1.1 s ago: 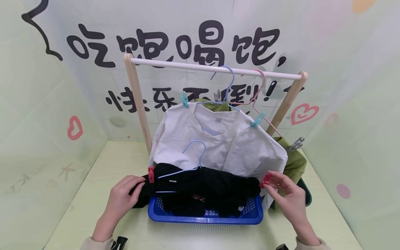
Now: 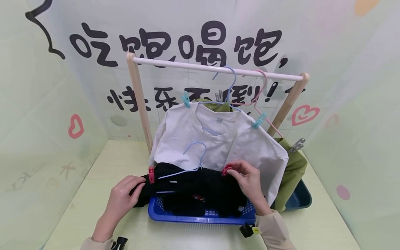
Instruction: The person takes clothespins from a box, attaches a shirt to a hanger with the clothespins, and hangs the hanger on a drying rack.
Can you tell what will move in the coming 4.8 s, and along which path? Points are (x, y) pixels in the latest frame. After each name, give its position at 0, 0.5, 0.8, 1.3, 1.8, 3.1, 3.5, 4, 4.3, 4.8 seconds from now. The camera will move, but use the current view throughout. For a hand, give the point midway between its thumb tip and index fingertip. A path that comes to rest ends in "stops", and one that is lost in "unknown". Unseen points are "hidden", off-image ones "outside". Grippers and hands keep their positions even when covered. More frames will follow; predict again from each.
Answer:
red clothespin: (227, 169) (225, 172) (225, 172) (225, 173) (226, 176) (252, 122) (255, 102) (251, 101) (247, 100) (243, 109)
black printed T-shirt: (200, 190) (200, 190) (200, 190) (200, 192) (200, 193) (201, 162) (202, 153) (201, 152) (200, 153) (199, 158)
light blue wire hanger: (199, 167) (199, 167) (199, 167) (199, 170) (199, 174) (217, 110) (220, 91) (217, 90) (214, 90) (210, 99)
red clothespin: (152, 174) (152, 174) (152, 174) (152, 174) (151, 178) (159, 108) (166, 90) (164, 90) (163, 91) (161, 100)
left hand: (140, 182) (140, 182) (140, 182) (139, 183) (139, 183) (147, 117) (152, 99) (153, 99) (152, 100) (150, 107)
right hand: (223, 168) (221, 169) (221, 170) (222, 177) (227, 182) (256, 133) (258, 115) (254, 113) (252, 112) (246, 121)

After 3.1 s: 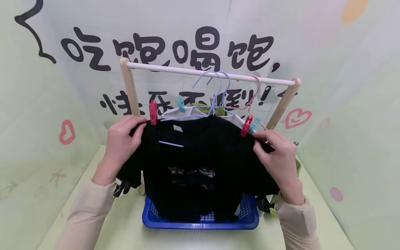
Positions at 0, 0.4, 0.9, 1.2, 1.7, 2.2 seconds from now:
red clothespin: (246, 126) (249, 106) (245, 105) (241, 104) (237, 113) (234, 116)
black printed T-shirt: (196, 167) (197, 157) (196, 156) (195, 157) (194, 162) (195, 164)
light blue wire hanger: (211, 113) (214, 95) (211, 94) (208, 93) (205, 103) (204, 105)
red clothespin: (153, 112) (160, 94) (158, 94) (157, 95) (155, 104) (156, 106)
left hand: (141, 121) (146, 103) (147, 103) (146, 104) (144, 111) (145, 113)
right hand: (250, 137) (252, 118) (248, 117) (246, 116) (241, 125) (239, 128)

